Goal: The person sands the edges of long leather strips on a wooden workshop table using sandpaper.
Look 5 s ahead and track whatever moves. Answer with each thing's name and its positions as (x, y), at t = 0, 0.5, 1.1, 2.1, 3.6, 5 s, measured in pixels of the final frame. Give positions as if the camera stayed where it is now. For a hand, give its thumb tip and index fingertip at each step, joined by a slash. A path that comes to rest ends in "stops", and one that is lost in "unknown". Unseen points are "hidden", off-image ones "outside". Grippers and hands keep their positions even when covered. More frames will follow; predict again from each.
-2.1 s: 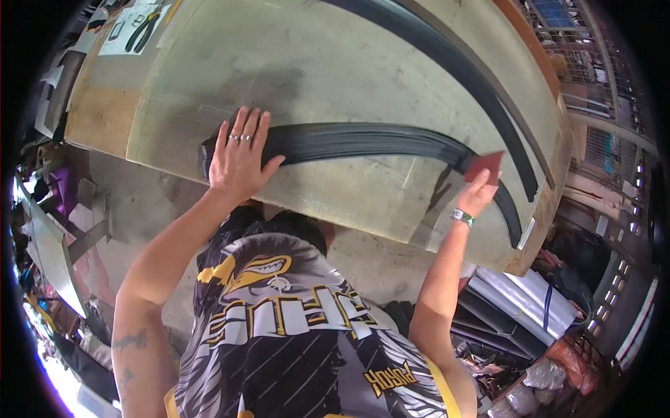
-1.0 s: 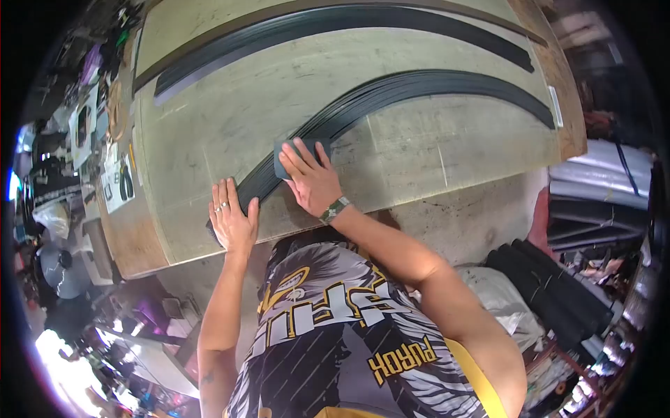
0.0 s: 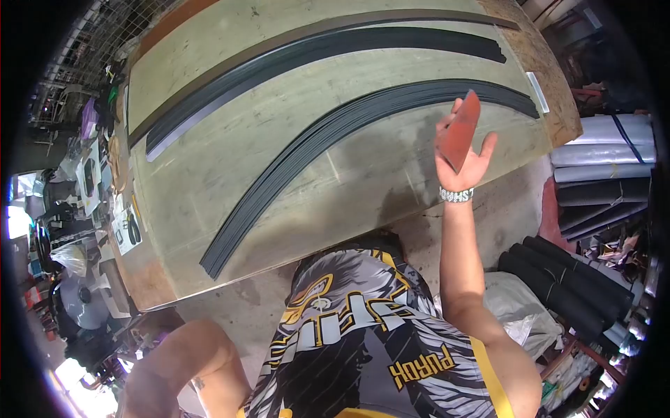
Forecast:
bundle of black leather strips: (335, 123) (335, 123) (329, 134) (333, 140) (340, 138) (341, 138)
red and blue sandpaper: (459, 131) (425, 121) (417, 129) hidden hidden hidden
right hand: (496, 137)/(468, 100) (477, 114)/(424, 85) (411, 131)/(413, 114) (341, 121)/(338, 108) (364, 103)/(369, 100) (418, 97)/(421, 90)

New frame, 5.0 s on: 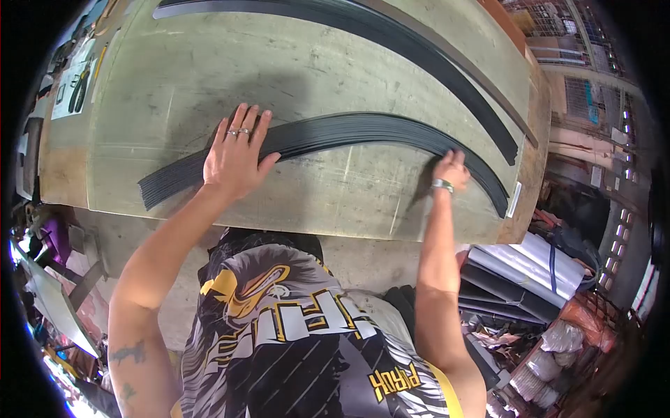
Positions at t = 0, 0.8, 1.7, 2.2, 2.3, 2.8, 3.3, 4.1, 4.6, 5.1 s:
bundle of black leather strips: (351, 127) (348, 129) (359, 125) (355, 129) (357, 129) (352, 130) (355, 123) (378, 132) (376, 131) (355, 129)
red and blue sandpaper: hidden hidden (329, 140) hidden hidden hidden hidden (461, 149) (454, 148) (446, 150)
right hand: (449, 152)/(453, 149) (383, 152)/(391, 136) (322, 160)/(325, 137) (363, 149)/(371, 129) (429, 148)/(433, 139) (415, 149)/(424, 136) (330, 151)/(341, 128) (450, 143)/(461, 137) (439, 147)/(454, 140) (441, 150)/(449, 146)

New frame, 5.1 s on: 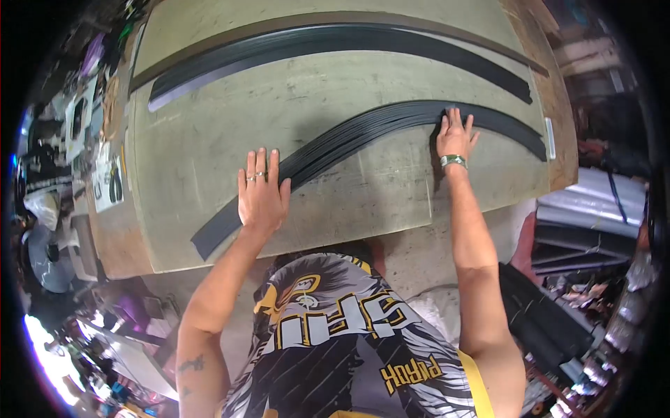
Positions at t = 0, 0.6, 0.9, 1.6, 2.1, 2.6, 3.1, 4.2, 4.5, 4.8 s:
bundle of black leather strips: (351, 134) (332, 142) (338, 141) (320, 145) (319, 149) (322, 145) (345, 131) (427, 112) stops
red and blue sandpaper: (449, 116) (437, 112) (431, 111) (321, 160) (308, 170) (336, 152) (337, 144) (477, 117) (460, 109) (447, 119)
right hand: (444, 118)/(451, 110) (351, 148)/(360, 127) (425, 116)/(431, 105) (319, 177)/(322, 155) (310, 186)/(309, 164) (333, 171)/(334, 148) (328, 162)/(334, 140) (469, 127)/(472, 112) (447, 119)/(456, 105) (440, 135)/(443, 116)

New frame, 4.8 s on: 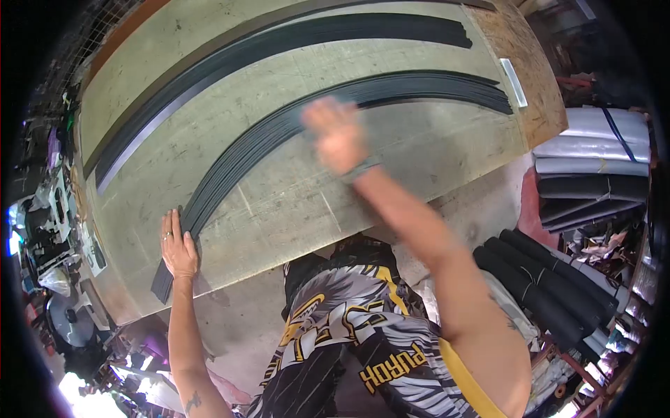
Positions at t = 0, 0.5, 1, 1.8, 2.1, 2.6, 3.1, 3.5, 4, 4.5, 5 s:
bundle of black leather strips: (293, 120) (301, 114) (314, 110) (304, 113) (284, 123) (272, 132) (266, 138) (287, 122) (281, 122) (303, 114) (274, 130)
red and blue sandpaper: (319, 114) (269, 142) (346, 96) (366, 92) (304, 108) (331, 100) (488, 80) (313, 123) (268, 151) (364, 130) (435, 153)
left hand: (185, 233)/(174, 210) (263, 161)/(232, 137) (261, 155)/(234, 143) stops
right hand: (319, 136)/(308, 115) (284, 155)/(273, 132) (338, 115)/(347, 89) (365, 106)/(362, 92) (306, 126)/(305, 104) (332, 108)/(332, 94) (475, 83)/(484, 70) (330, 134)/(313, 115) (288, 174)/(273, 151) (385, 116)/(356, 93) (505, 179)/(442, 100)

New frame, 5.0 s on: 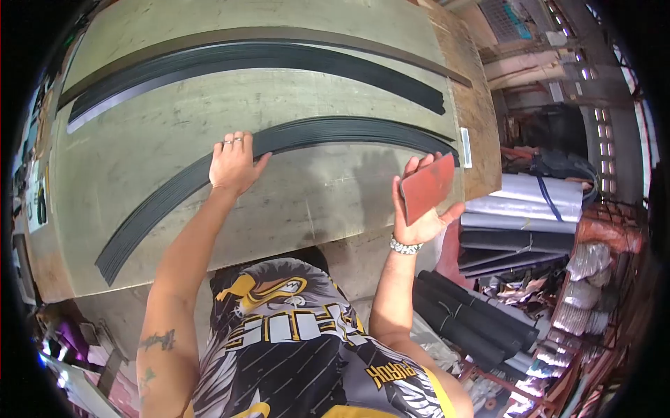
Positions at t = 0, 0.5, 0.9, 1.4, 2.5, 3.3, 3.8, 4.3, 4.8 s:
bundle of black leather strips: (288, 135) (293, 134) (301, 131) (289, 135) (272, 140) stops
red and blue sandpaper: (427, 187) (415, 143) (333, 136) (346, 133) (402, 138) (403, 141) (412, 145) (412, 147) (403, 145)
right hand: (468, 210)/(441, 156) (406, 138)/(409, 128) (331, 147)/(330, 136) (346, 141)/(346, 132) (396, 137)/(398, 134) (398, 139)/(403, 136) (408, 139)/(411, 136) (404, 146)/(411, 143) (395, 143)/(398, 140)

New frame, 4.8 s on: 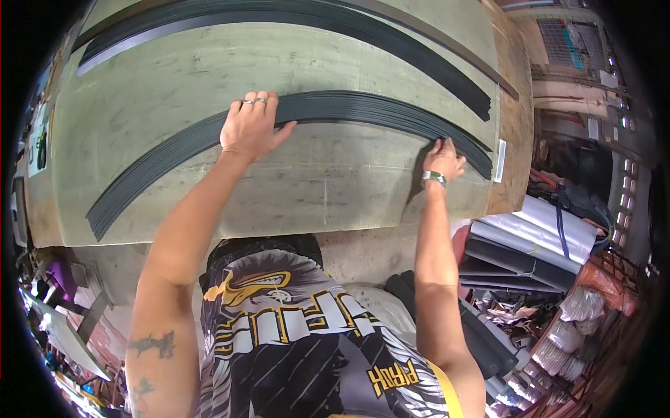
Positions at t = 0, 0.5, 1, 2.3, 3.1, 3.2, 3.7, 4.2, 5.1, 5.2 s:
bundle of black leather strips: (304, 106) (303, 106) (305, 107) (346, 106) (387, 144) (378, 141) (383, 143) (381, 143) (391, 145) (382, 143)
red and blue sandpaper: (442, 144) (440, 142) hidden hidden hidden (486, 165) (496, 159) (487, 157) (466, 154) (491, 165)
left hand: (286, 122)/(269, 95) (288, 122)/(270, 96) (288, 123)/(270, 96) (290, 123)/(275, 93) (391, 156)/(373, 131) (386, 146)/(371, 127) (387, 147)/(381, 125) (385, 149)/(392, 121) stops
right hand: (434, 140)/(438, 137) (427, 135)/(430, 130) (426, 136)/(433, 136) (360, 117)/(363, 109) (464, 157)/(466, 150) (479, 161)/(482, 158) (487, 154)/(488, 151) (481, 152)/(482, 147) (461, 165)/(464, 151) (488, 164)/(492, 162)

